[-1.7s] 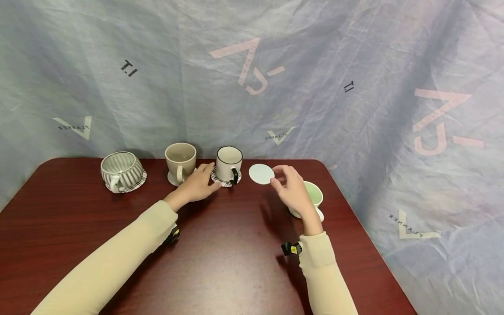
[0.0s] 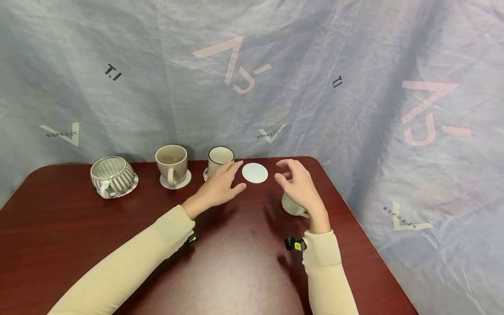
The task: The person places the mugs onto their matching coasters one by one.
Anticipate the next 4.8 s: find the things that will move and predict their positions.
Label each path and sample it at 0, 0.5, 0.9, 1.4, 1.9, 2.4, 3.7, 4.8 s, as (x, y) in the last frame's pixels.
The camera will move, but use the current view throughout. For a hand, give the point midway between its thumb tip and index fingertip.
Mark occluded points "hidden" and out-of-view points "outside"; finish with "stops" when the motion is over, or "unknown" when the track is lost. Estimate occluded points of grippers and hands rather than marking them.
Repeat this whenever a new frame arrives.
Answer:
left hand: (244, 173) (252, 173) (257, 174) (257, 175) (256, 174) (252, 173) stops
right hand: (277, 171) (278, 170) (279, 173) (286, 179) (292, 186) (301, 189) (313, 195) (320, 206)

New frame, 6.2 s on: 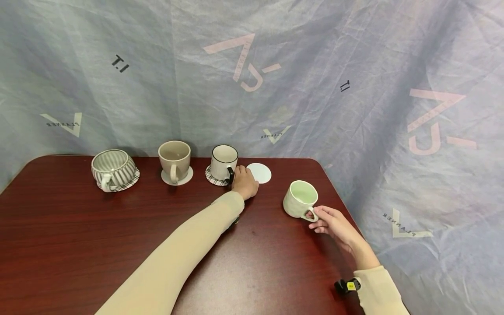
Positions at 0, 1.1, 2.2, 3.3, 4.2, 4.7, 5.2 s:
pale green mug: (300, 199) (300, 199) (298, 187) (276, 168) (268, 164) (264, 163) (263, 162)
right hand: (312, 213) (312, 215) (313, 202) (289, 180) (282, 174) (277, 172) (276, 172)

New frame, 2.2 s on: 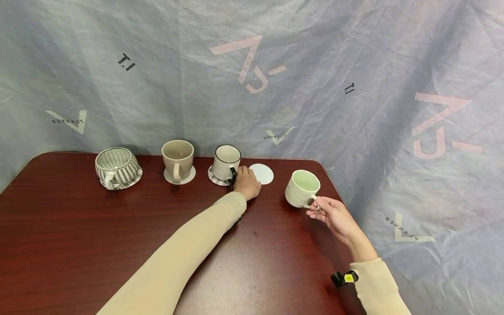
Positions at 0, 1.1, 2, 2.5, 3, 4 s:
pale green mug: (302, 189) (279, 170) (272, 164) (267, 163) stops
right hand: (316, 204) (292, 182) (285, 175) (280, 173) stops

